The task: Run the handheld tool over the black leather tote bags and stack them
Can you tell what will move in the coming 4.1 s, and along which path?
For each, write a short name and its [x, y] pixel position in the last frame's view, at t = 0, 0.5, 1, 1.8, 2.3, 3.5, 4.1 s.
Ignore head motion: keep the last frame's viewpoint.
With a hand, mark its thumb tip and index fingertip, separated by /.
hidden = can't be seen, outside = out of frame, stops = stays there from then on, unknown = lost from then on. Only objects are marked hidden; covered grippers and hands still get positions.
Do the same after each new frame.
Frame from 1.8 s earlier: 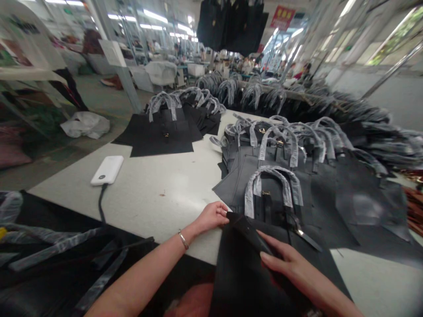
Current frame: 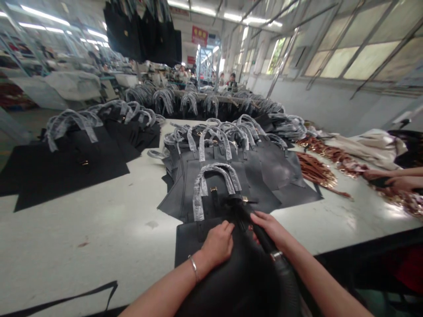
black handheld tool with hose: [256, 229] [279, 238] [282, 235] [365, 316] outside [365, 309] [290, 267]
black leather tote bag panel: [225, 269] [229, 267] [230, 262] [222, 259] [219, 249] [280, 187] [242, 258]
left hand: [231, 237]/[236, 228] [236, 220]/[234, 204] [238, 224]/[230, 201] [234, 214]/[229, 209] [226, 205]/[223, 202] [231, 187]/[227, 192] [169, 203]/[164, 203]
right hand: [251, 214]/[251, 217] [268, 225]/[267, 228] [271, 220]/[269, 222] [350, 285]/[342, 273] [320, 287]/[307, 271] [360, 286]/[351, 273] [284, 254]/[280, 240]

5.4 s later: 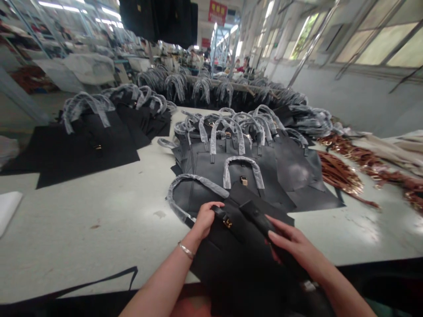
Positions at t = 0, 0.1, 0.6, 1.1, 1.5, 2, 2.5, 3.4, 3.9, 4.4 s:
black handheld tool with hose: [274, 242] [266, 249] [258, 247] [243, 276] [292, 262] outside outside [298, 239] [287, 245] [282, 224]
black leather tote bag panel: [241, 255] [242, 257] [244, 258] [246, 252] [243, 255] [176, 219] [109, 212] stops
left hand: [221, 204]/[224, 206] [218, 200]/[223, 206] [218, 201]/[224, 205] [223, 216]/[225, 204] [221, 214]/[225, 205] [170, 179]/[166, 172] [252, 236]/[254, 220] [255, 251]/[257, 231] [253, 249]/[249, 236] [251, 252]/[246, 250]
right hand: [267, 230]/[261, 215] [258, 240]/[251, 223] [253, 245]/[247, 228] [236, 273]/[228, 250] [294, 262]/[285, 240] [359, 309]/[348, 282] [336, 292]/[328, 271] [288, 221]/[286, 226] [274, 230]/[267, 223] [274, 211]/[271, 202]

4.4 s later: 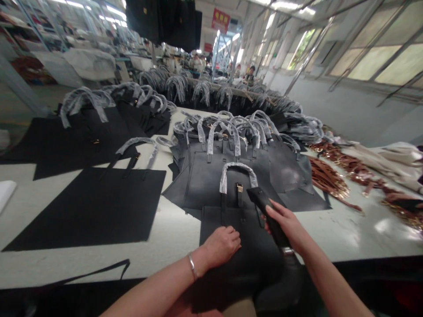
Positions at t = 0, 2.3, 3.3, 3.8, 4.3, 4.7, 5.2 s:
black handheld tool with hose: [271, 220] [207, 192] [232, 238] [232, 235] [232, 230] [231, 228] [240, 224]
left hand: [242, 247]/[237, 246] [235, 236]/[241, 233] [208, 209]/[206, 210] [206, 230]/[208, 228] [206, 231]/[205, 233] [206, 231]/[205, 234] [205, 219]/[204, 212]
right hand: [264, 208]/[262, 201] [195, 189]/[196, 173] [224, 233]/[224, 219] [222, 227]/[222, 216] [215, 215]/[213, 214] [214, 216]/[212, 215] [229, 214]/[228, 203]

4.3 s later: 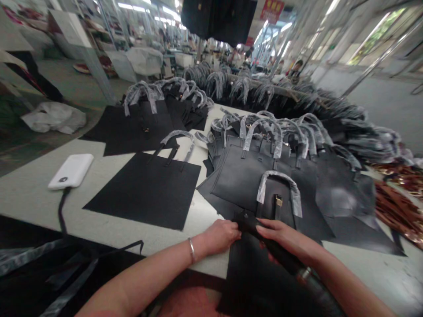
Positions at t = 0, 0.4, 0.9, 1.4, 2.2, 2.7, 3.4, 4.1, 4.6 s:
black handheld tool with hose: [272, 247] [272, 245] [286, 244] [336, 281] outside [318, 271] [293, 261] [271, 238] [242, 216]
black leather tote bag panel: [276, 273] [276, 273] [276, 273] [263, 267] [229, 248] [226, 250] stops
left hand: [238, 237]/[235, 239] [238, 238]/[235, 240] [236, 223]/[236, 216] [238, 203]/[234, 206] [267, 254]/[272, 234] [266, 252]/[265, 243] [266, 258]/[260, 252] [268, 272]/[265, 262] [269, 264]/[272, 252]
right hand: [254, 225]/[249, 222] [254, 227]/[248, 222] [275, 229]/[269, 215] [331, 262]/[320, 243] [344, 298]/[331, 274] [310, 248]/[302, 248] [284, 238]/[274, 228] [258, 225]/[251, 212] [230, 205]/[227, 198]

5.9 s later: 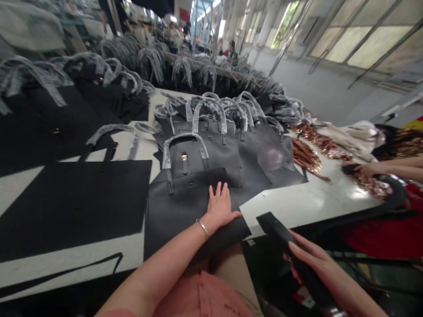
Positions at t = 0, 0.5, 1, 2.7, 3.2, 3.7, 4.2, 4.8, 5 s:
black handheld tool with hose: [294, 255] [280, 250] [292, 262] hidden hidden hidden [217, 220] [215, 214] [210, 204]
black leather tote bag panel: [192, 218] [192, 220] [191, 223] [194, 215] [192, 214] [194, 227] [193, 235] [193, 234] [175, 202]
left hand: [239, 209]/[231, 189] [242, 220]/[244, 219] [249, 226]/[244, 227] [188, 161]/[187, 154] [176, 158]/[180, 156] [180, 196]/[184, 197] [186, 204]/[190, 207] [199, 213]/[201, 213] [171, 194]/[173, 191]
right hand: [286, 240]/[281, 227] [275, 236]/[269, 226] [288, 247]/[284, 236] unknown

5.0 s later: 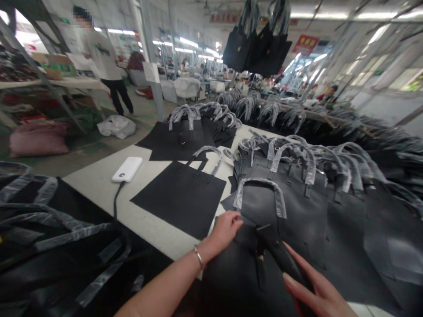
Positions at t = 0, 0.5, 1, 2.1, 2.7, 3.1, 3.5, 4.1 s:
black handheld tool with hose: [288, 264] [246, 230] [230, 215] [221, 213] [219, 207] [218, 207] [219, 205] [214, 207]
black leather tote bag panel: [181, 196] [179, 217] [178, 213] [171, 222] [166, 217] stops
left hand: [240, 223]/[242, 220] [217, 213]/[215, 208] [221, 222]/[219, 221] [223, 236]/[223, 235] [222, 234]/[225, 231] [224, 233]/[225, 230] [223, 233]/[225, 231] [229, 232]/[230, 216]
right hand: [283, 267]/[281, 245] [236, 223]/[238, 211] [220, 204]/[221, 205] [212, 201]/[214, 200] [209, 197]/[208, 201] [208, 198]/[207, 200] [210, 194]/[209, 196] [202, 196]/[203, 194]

